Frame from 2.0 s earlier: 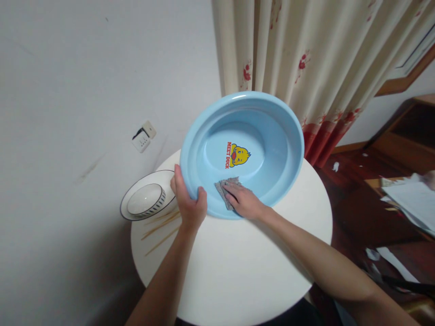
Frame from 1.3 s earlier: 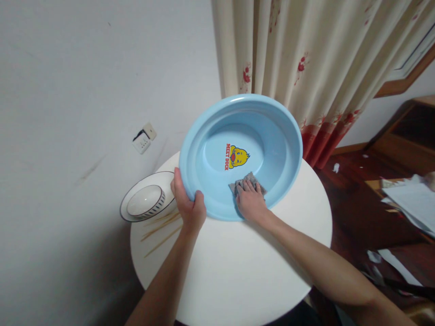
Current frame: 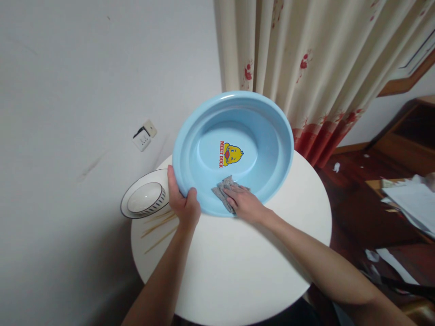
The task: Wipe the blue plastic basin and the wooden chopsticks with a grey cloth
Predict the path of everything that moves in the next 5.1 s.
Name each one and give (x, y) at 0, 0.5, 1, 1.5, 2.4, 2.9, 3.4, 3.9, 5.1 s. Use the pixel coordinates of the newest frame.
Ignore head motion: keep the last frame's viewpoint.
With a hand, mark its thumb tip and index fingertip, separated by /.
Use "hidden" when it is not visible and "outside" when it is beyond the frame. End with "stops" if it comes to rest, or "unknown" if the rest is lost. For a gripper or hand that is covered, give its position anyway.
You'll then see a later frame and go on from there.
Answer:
light blue plastic basin: (232, 154) (234, 154) (236, 154) (242, 151) (238, 154) (239, 152) (237, 153) stops
grey cloth: (226, 193) (245, 181) (235, 187) (235, 183) (242, 184) (232, 187) (243, 183) (224, 193) (224, 192)
left hand: (195, 190)/(169, 167) (197, 190)/(164, 168) (198, 189)/(165, 170) (212, 189)/(187, 167) (201, 188)/(178, 173) (212, 193)/(183, 171) (203, 191)/(176, 167) (202, 194)/(172, 167) (212, 197)/(177, 170)
right hand: (227, 199)/(222, 190) (239, 189)/(238, 183) (234, 192)/(231, 185) (234, 185)/(233, 178) (239, 189)/(238, 182) (230, 189)/(227, 180) (240, 189)/(238, 182) (225, 197)/(218, 189) (225, 196)/(219, 189)

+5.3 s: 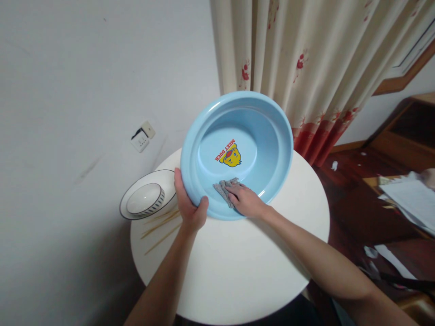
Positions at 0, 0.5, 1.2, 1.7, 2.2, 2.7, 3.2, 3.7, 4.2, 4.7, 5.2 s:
grey cloth: (227, 190) (236, 186) (240, 185) (241, 183) (227, 190) (246, 182) (227, 191) (248, 180) (233, 186) (251, 177) (233, 188)
left hand: (209, 197)/(175, 171) (208, 196)/(174, 175) (202, 193)/(174, 174) (190, 185)/(176, 173) (205, 193)/(176, 170) (205, 194)/(176, 170) (202, 193)/(175, 170) (203, 191)/(173, 174) (210, 192)/(181, 171) (202, 196)/(178, 174) (204, 193)/(175, 173)
right hand: (228, 194)/(223, 190) (235, 191)/(231, 190) (237, 191)/(235, 188) (237, 190)/(237, 183) (226, 195)/(221, 189) (241, 189)/(241, 180) (226, 195)/(221, 189) (243, 187)/(243, 179) (232, 192)/(227, 188) (244, 185)/(244, 176) (231, 193)/(230, 191)

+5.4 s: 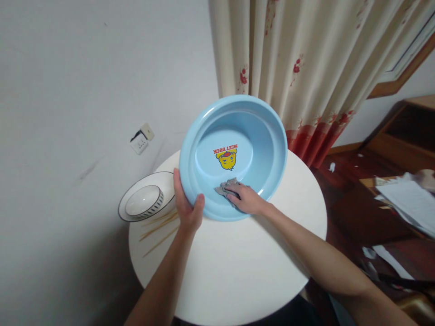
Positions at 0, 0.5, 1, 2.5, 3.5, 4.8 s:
light blue plastic basin: (232, 158) (233, 157) (233, 158) (234, 158) (235, 156) (241, 154)
grey cloth: (228, 190) (240, 187) (226, 194) (226, 191) stops
right hand: (226, 195)/(221, 190) (237, 192)/(233, 185) (228, 199)/(221, 194) (225, 195)/(221, 188) stops

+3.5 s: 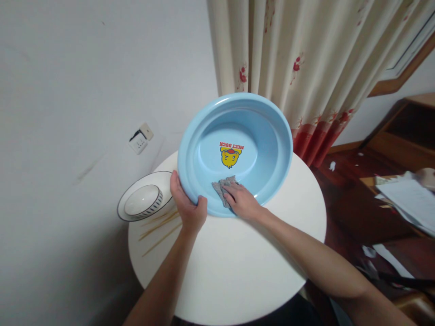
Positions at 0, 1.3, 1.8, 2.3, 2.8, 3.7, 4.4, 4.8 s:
light blue plastic basin: (235, 155) (240, 153) (241, 153) (241, 153) (240, 153) (239, 155) (245, 152) (238, 153)
grey cloth: (226, 189) (227, 188) (227, 188) (228, 188) (228, 189) (227, 191) (248, 180) (228, 189)
left hand: (204, 196)/(176, 173) (203, 191)/(181, 169) (203, 193)/(182, 169) (204, 193)/(182, 169) (203, 192)/(181, 169) (207, 195)/(170, 171) (210, 192)/(192, 176) (213, 193)/(180, 172)
right hand: (224, 194)/(221, 187) (224, 195)/(222, 184) (234, 188)/(229, 190) (231, 186)/(228, 190) (229, 189)/(223, 188) (230, 195)/(221, 184) (244, 187)/(243, 181) (232, 195)/(222, 185)

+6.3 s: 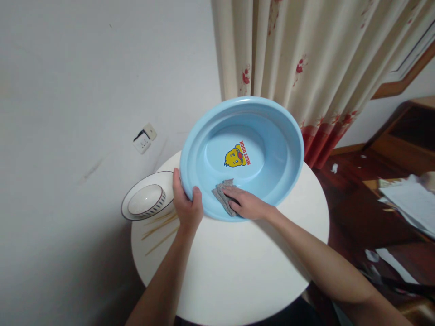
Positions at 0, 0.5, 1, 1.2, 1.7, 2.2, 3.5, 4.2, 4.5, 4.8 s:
light blue plastic basin: (241, 158) (233, 160) (237, 166) (238, 169) (243, 173) (236, 169) stops
grey cloth: (226, 196) (224, 196) (227, 202) (227, 205) (225, 201) (219, 198) (228, 180) (234, 183) stops
left hand: (197, 187)/(175, 169) (192, 188)/(174, 170) (190, 189)/(175, 167) (190, 190)/(176, 168) stops
right hand: (229, 204)/(219, 191) (230, 203)/(218, 193) (229, 208)/(221, 206) (229, 210)/(223, 212) (224, 206)/(218, 199) (220, 200)/(223, 196) (233, 173)/(231, 172) (241, 173)/(237, 172) (243, 167)/(239, 169) (242, 168)/(240, 165)

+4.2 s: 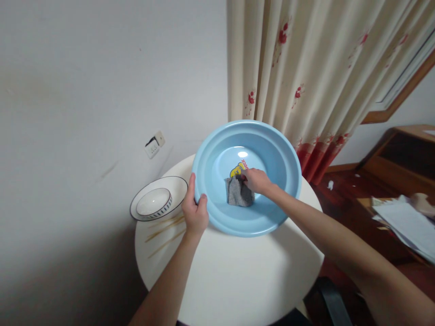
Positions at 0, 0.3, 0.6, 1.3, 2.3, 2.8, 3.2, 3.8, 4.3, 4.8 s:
grey cloth: (239, 190) (242, 190) (242, 190) (235, 179) (229, 180) (225, 164) (243, 154) (254, 165) (251, 163) (238, 162)
right hand: (247, 181)/(243, 180) (249, 176)/(245, 178) (248, 176)/(246, 174) (233, 201)/(227, 190) (226, 203)/(216, 192) (220, 182)/(210, 167) (236, 162)/(233, 146) (241, 168)/(248, 156) (238, 167)/(245, 154) (235, 168)/(234, 155)

